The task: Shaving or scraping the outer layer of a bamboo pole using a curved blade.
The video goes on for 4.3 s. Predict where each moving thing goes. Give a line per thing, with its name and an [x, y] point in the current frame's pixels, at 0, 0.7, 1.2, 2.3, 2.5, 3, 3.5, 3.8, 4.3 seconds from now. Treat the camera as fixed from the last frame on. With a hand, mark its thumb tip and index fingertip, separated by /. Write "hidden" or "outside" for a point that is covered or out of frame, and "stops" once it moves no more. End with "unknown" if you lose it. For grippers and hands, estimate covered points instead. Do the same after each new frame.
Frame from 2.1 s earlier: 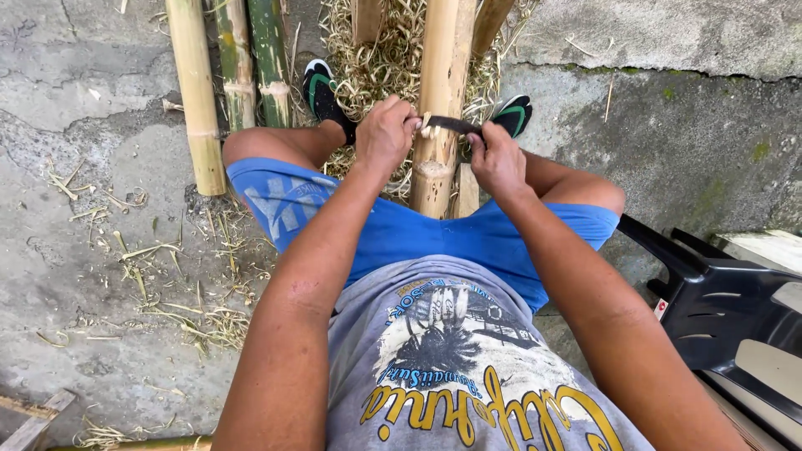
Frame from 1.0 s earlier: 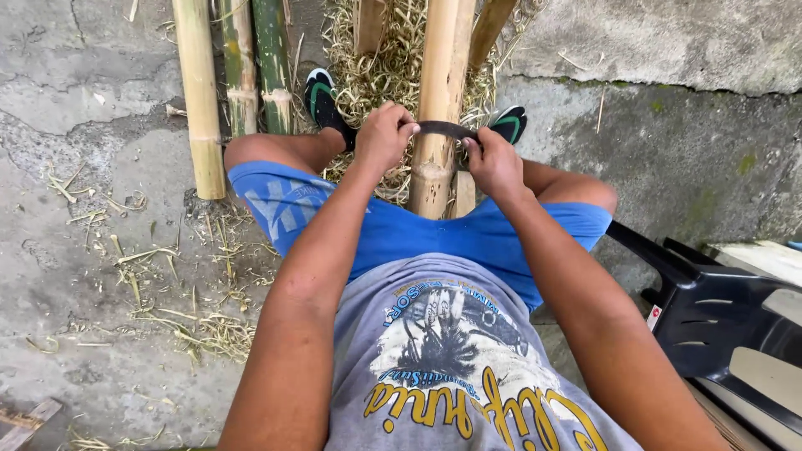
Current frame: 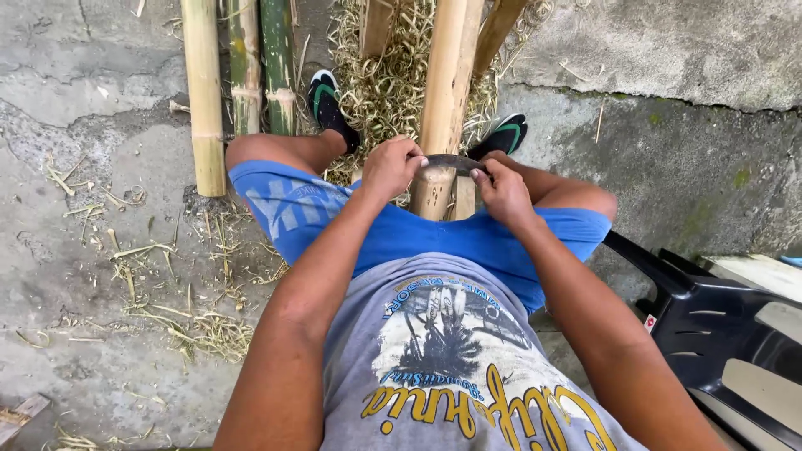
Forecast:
curved metal blade with handle: [456, 162] [498, 137] [497, 134] [495, 113] [493, 104] [489, 108] [491, 122] stops
left hand: [424, 158]/[418, 158] [456, 137]/[460, 134] [450, 137]/[454, 138] [446, 136]/[444, 141] [448, 131]/[444, 137] [443, 139]/[438, 142] stops
right hand: [475, 170]/[483, 174] [525, 152]/[539, 162] [524, 146]/[542, 160] [518, 115]/[540, 124] [517, 104]/[537, 112] [510, 108]/[533, 111] [518, 119]/[535, 123] [526, 136]/[534, 141] [519, 131]/[538, 139]

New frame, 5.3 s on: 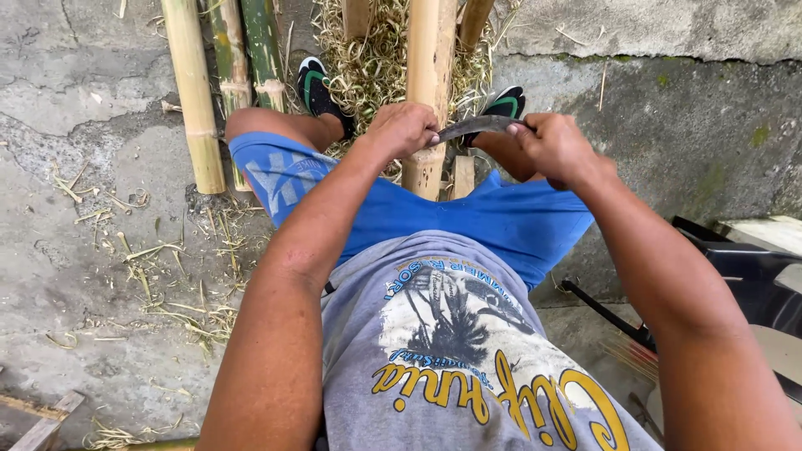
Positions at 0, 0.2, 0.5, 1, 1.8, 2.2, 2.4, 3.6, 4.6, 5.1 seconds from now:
curved metal blade with handle: [482, 123] [484, 113] [482, 113] [483, 126] [496, 111] [500, 112] [498, 115] [480, 110] [502, 99] [444, 72]
left hand: [435, 134]/[431, 138] [439, 128]/[434, 128] [437, 127]/[434, 127] [439, 130]/[437, 130] [432, 125]/[417, 133] [424, 122]/[422, 110] [422, 123]/[420, 122] [437, 123]/[435, 117] [399, 99]/[394, 106] [406, 47]/[405, 37]
right hand: [512, 130]/[523, 144] [515, 123]/[529, 133] [508, 120]/[526, 127] [509, 138]/[524, 147] [528, 141]/[520, 164] [530, 141]/[523, 163] [525, 142]/[520, 164] [512, 122]/[527, 131] [531, 127]/[524, 147] [464, 93]/[465, 110]

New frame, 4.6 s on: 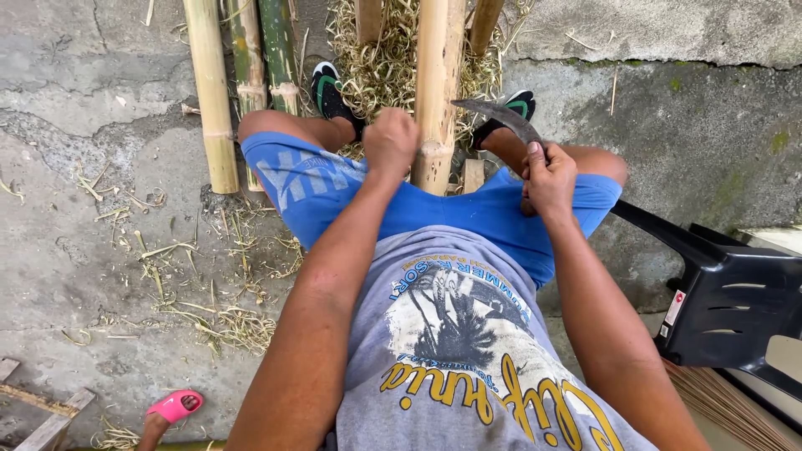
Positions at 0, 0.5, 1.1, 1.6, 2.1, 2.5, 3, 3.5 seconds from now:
curved metal blade with handle: [505, 115] [448, 91] outside outside outside outside [457, 61] [453, 124]
left hand: [406, 117]/[401, 124] [412, 69]/[410, 59] outside outside outside outside [420, 53]/[418, 54] [415, 119]/[413, 120]
right hand: [534, 142]/[527, 161] [468, 111]/[469, 126] outside outside outside outside/[490, 10] [473, 68]/[485, 77] [467, 133]/[477, 138]

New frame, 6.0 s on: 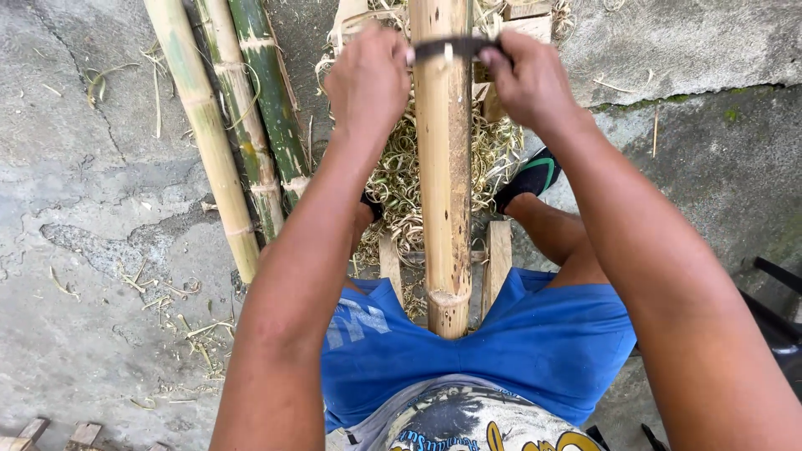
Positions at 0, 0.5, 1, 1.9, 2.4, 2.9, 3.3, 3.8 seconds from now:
curved metal blade with handle: [456, 46] hidden hidden [456, 256] [458, 19] outside [468, 26] [462, 129]
left hand: [399, 56]/[396, 67] outside unknown
right hand: [486, 56]/[492, 72] outside [503, 1]/[506, 10] [476, 257]/[486, 259] [485, 31]/[494, 55] outside [489, 36]/[505, 51] [482, 136]/[497, 143]

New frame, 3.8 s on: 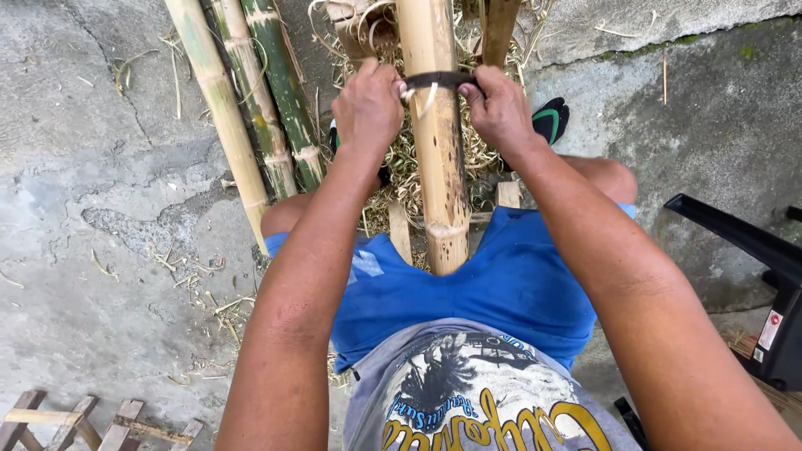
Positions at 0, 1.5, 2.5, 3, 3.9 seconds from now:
curved metal blade with handle: [442, 79] [450, 187] hidden hidden [442, 122]
left hand: [401, 83]/[390, 90] [411, 195]/[403, 198] unknown
right hand: [464, 84]/[480, 90] [468, 197]/[478, 200] outside outside [465, 127]/[481, 129]

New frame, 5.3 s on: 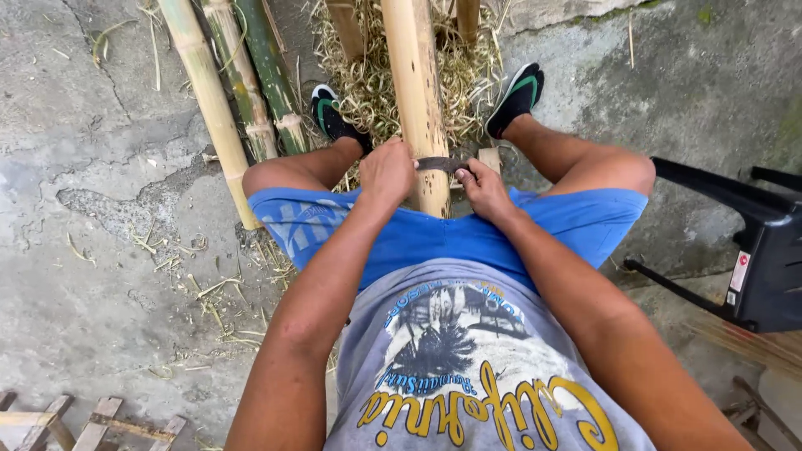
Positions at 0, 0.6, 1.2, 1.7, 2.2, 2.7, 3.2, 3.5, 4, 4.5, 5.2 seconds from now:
curved metal blade with handle: [442, 164] [441, 127] [434, 107] outside [442, 38] [454, 138] [443, 86] outside outside [450, 102] outside
left hand: [409, 154]/[406, 157] [408, 134]/[402, 135] [403, 103]/[398, 105] outside [408, 29]/[397, 39] [421, 136]/[415, 138] [411, 83]/[405, 86] outside outside [416, 103]/[407, 111] outside
right hand: [460, 169]/[465, 174] [458, 145]/[467, 152] [452, 116]/[461, 123] outside [461, 46]/[469, 61] [467, 144]/[476, 146] [460, 93]/[469, 99] outside outside [467, 106]/[480, 111] outside/[465, 0]

